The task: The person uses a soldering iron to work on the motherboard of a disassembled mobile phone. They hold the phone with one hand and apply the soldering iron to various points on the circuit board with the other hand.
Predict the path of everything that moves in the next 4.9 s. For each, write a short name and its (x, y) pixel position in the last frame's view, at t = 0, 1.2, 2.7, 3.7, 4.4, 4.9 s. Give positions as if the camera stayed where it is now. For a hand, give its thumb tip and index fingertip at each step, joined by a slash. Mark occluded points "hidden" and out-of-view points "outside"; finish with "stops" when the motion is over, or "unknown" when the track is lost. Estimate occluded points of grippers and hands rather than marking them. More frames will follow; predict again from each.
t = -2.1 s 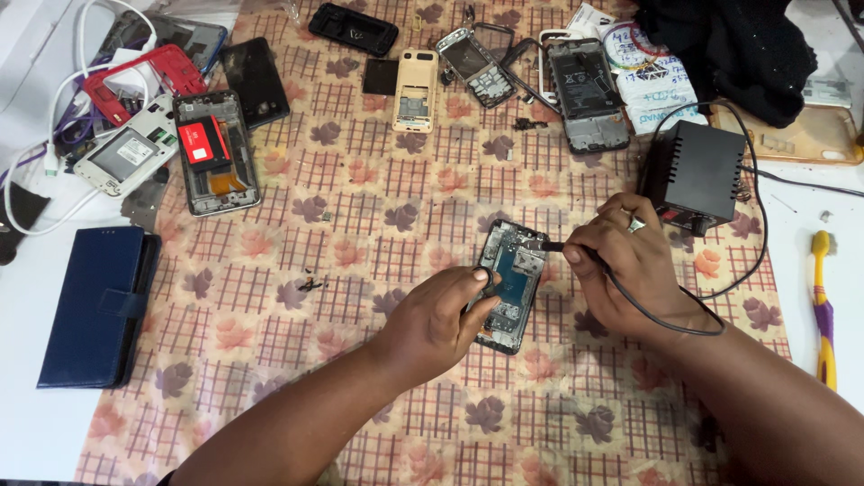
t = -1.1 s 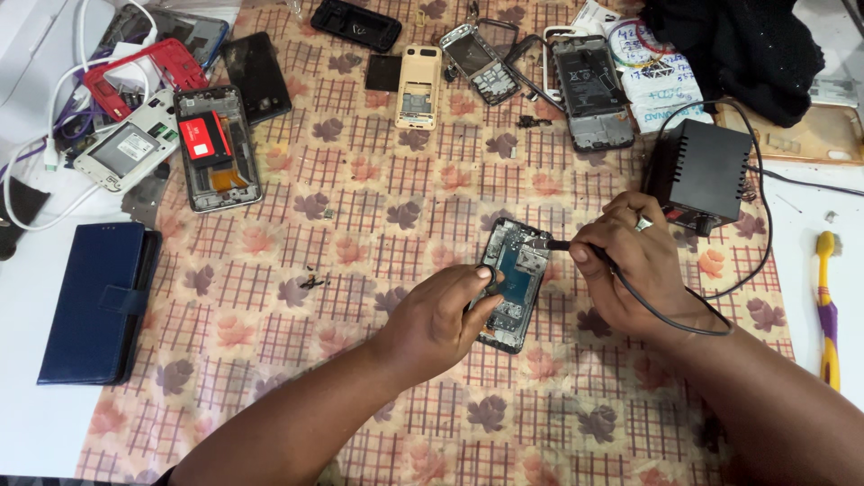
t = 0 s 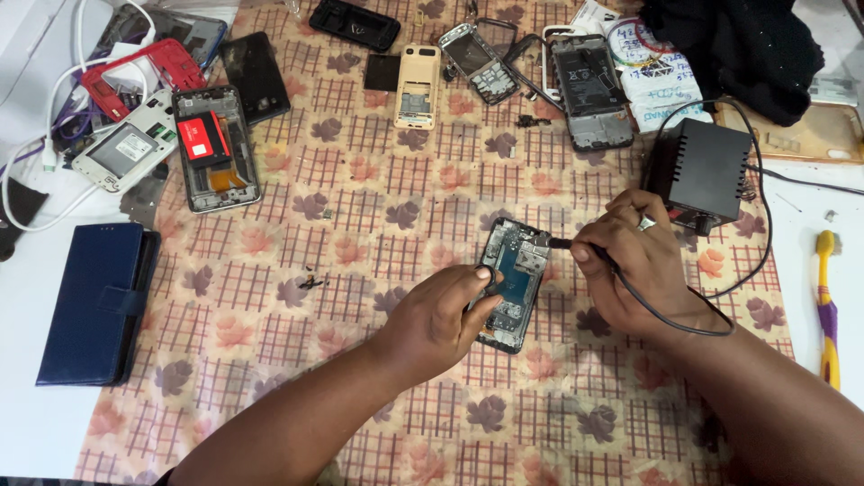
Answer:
right hand: (577, 242)/(585, 240) (579, 244)/(585, 242) (558, 262)/(571, 263) (576, 241)/(584, 242) (570, 247)/(579, 244) (582, 237)/(589, 238)

